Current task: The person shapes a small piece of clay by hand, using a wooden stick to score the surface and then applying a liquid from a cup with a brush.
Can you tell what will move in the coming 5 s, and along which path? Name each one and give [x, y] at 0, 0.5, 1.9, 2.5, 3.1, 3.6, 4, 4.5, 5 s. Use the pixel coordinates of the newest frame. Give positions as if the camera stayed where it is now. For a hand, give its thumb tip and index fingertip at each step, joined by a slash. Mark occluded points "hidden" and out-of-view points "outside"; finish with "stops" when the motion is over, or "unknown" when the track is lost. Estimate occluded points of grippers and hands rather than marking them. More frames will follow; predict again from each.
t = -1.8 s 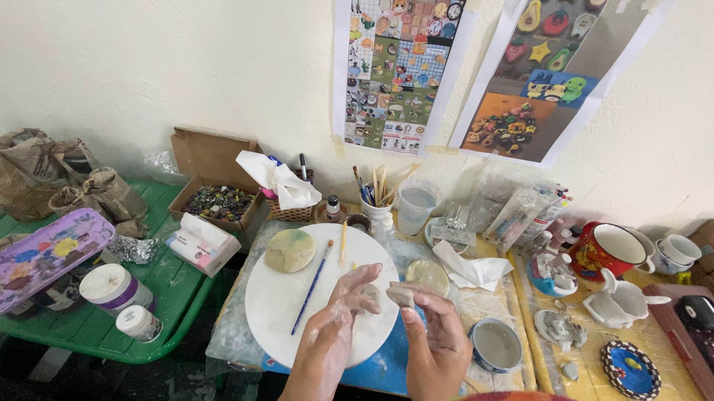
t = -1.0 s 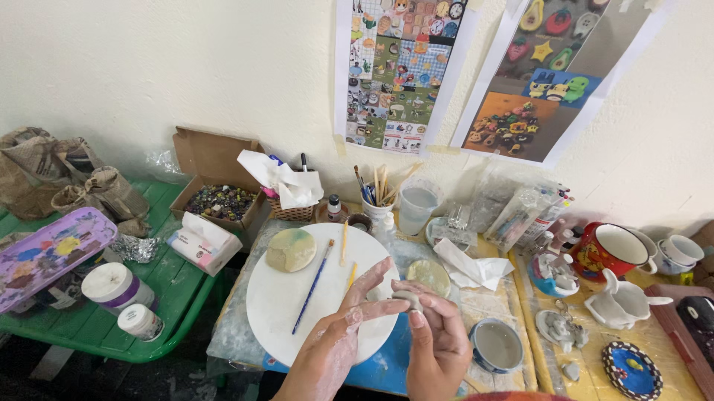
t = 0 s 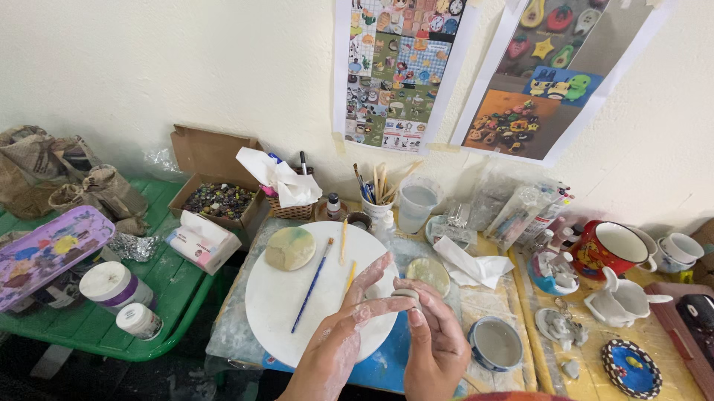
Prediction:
small gray clay piece: [405, 296] [416, 294] [395, 325] [396, 323] [398, 311] [397, 314] [397, 318] [402, 318] [403, 319]
left hand: [357, 307]/[404, 304] [385, 328]/[376, 269] [397, 351]/[390, 314] [394, 344]/[387, 326] [385, 318]/[397, 298] [380, 311]/[402, 306] [386, 313]/[405, 308] [398, 317]/[412, 313] [408, 326]/[413, 317]
right hand: [416, 312]/[417, 293] [427, 306]/[424, 283] [412, 320]/[407, 301] [406, 315]/[399, 303] [410, 307]/[411, 297] [397, 327]/[409, 311] [392, 327]/[418, 321] [398, 323]/[421, 318] [407, 316]/[419, 318]

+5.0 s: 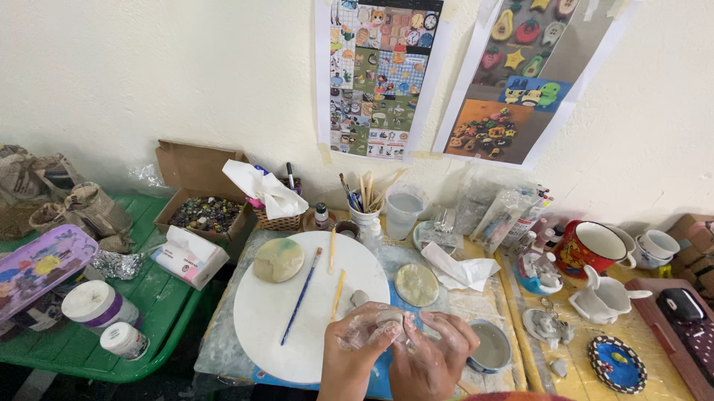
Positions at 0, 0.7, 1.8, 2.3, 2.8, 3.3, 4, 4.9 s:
small gray clay piece: [390, 324] [384, 313] [374, 333] [370, 343] stops
left hand: [396, 330]/[401, 321] [392, 326]/[395, 304] [377, 362]/[383, 325] [363, 366]/[377, 331] [377, 371]/[383, 338] [380, 365]/[377, 342] [380, 378]/[386, 339] [378, 374]/[381, 339]
right hand: [395, 320]/[405, 322] [398, 324]/[394, 315] [394, 338]/[385, 314] [391, 348]/[375, 324] [387, 347]/[375, 320] [386, 366]/[396, 319] [398, 355]/[380, 325] [384, 352]/[364, 339]

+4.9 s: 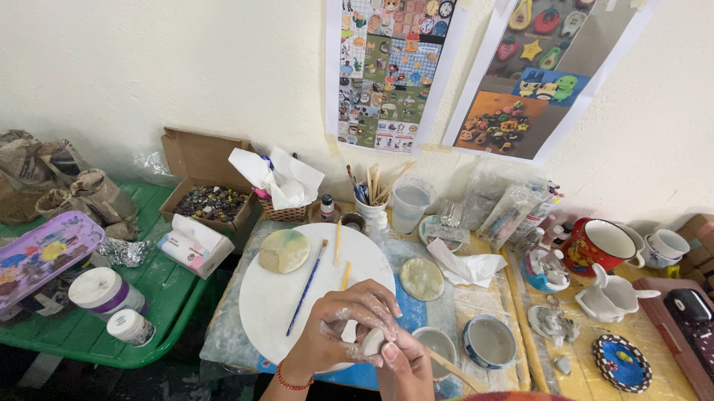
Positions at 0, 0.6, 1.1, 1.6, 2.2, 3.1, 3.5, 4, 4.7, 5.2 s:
small gray clay piece: [374, 341] [375, 334] [372, 323] [365, 344] [368, 334] [369, 339] [373, 329] [371, 337] [372, 337] [389, 329]
left hand: [385, 370]/[389, 335] [385, 361]/[390, 331] [382, 343]/[385, 321] [389, 376]/[378, 344] [389, 365]/[388, 334] [387, 371]/[389, 336] [381, 356]/[390, 326] [382, 366]/[389, 331] [394, 362]/[397, 329] [381, 355]/[380, 282]
right hand: [390, 346]/[369, 332] [395, 342]/[376, 326] [416, 337]/[400, 322] [396, 383]/[383, 340] [391, 381]/[389, 334] [396, 391]/[378, 337] [447, 357]/[430, 324] [388, 342]/[383, 334] [393, 340]/[378, 324] [406, 325]/[394, 323]

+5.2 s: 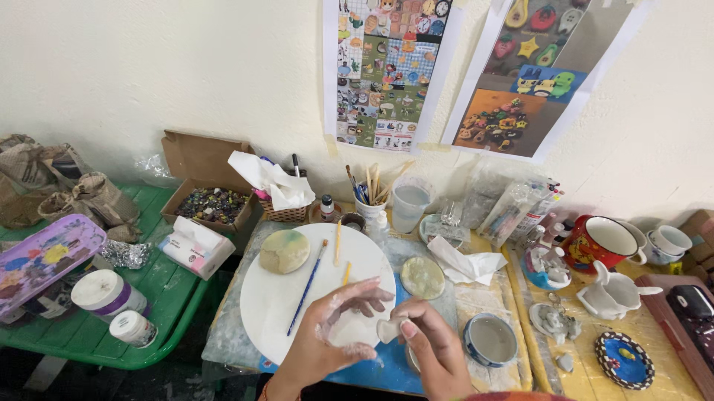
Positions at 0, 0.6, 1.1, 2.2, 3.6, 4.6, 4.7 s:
small gray clay piece: [389, 329] [387, 308] [398, 321] [400, 332] [388, 309] [394, 324] [392, 322]
left hand: [380, 355]/[380, 282] [375, 307]/[389, 301] [392, 332]/[404, 332] [393, 342]/[398, 342] [385, 315]/[380, 292] [394, 328]/[401, 305] [391, 327]/[401, 314]
right hand: [406, 325]/[394, 323] [405, 323]/[418, 277] [388, 353]/[401, 329] [397, 364]/[408, 345] [406, 310]/[398, 301] [399, 334]/[402, 325] [398, 339]/[402, 330]

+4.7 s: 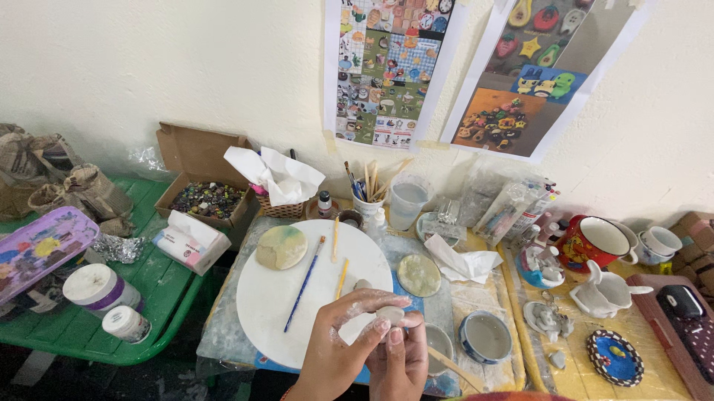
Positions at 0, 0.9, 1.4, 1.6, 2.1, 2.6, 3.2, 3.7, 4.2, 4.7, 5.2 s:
small gray clay piece: [389, 317] [393, 320] [387, 332] [385, 332] [380, 336] [382, 340] [379, 343] [379, 343] [383, 335] [375, 336] [392, 328]
left hand: [389, 322]/[400, 309] [378, 322]/[397, 301] [368, 314]/[392, 320] [366, 314]/[399, 314] [375, 364]/[386, 321] [374, 358]/[387, 332] [365, 352]/[382, 337] [361, 356]/[382, 336] [370, 346]/[387, 320] [369, 353]/[369, 324] [382, 375]/[370, 295]
right hand: [395, 334]/[398, 325] [399, 333]/[396, 314] [389, 343]/[386, 326] [386, 346]/[387, 317] [389, 345]/[389, 334] [385, 348]/[388, 336] [370, 358]/[388, 335] [372, 358]/[388, 337] [387, 353]/[393, 322] [394, 348]/[384, 339] [400, 330]/[390, 324]

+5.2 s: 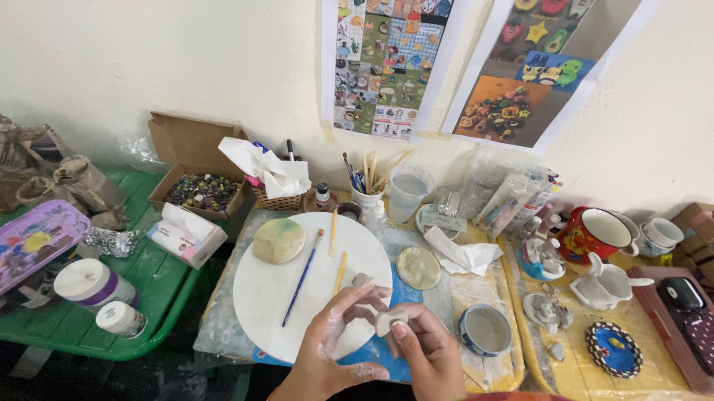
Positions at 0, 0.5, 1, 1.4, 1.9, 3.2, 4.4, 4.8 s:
small gray clay piece: [389, 322] [412, 337] [419, 356] [396, 349] [383, 331] [388, 353] [403, 335] [398, 336]
left hand: [381, 371]/[368, 290] [402, 341]/[414, 328] [411, 366]/[417, 355] [395, 363]/[393, 339] [386, 347]/[389, 318] [393, 365]/[398, 344] [405, 345]/[407, 324] [405, 336]/[411, 316]
right hand: [398, 324]/[388, 318] [439, 335]/[437, 314] [468, 345]/[467, 330] [468, 385]/[489, 359] [468, 386]/[466, 362] [448, 371]/[450, 350] [401, 340]/[410, 313] [410, 335]/[408, 305]

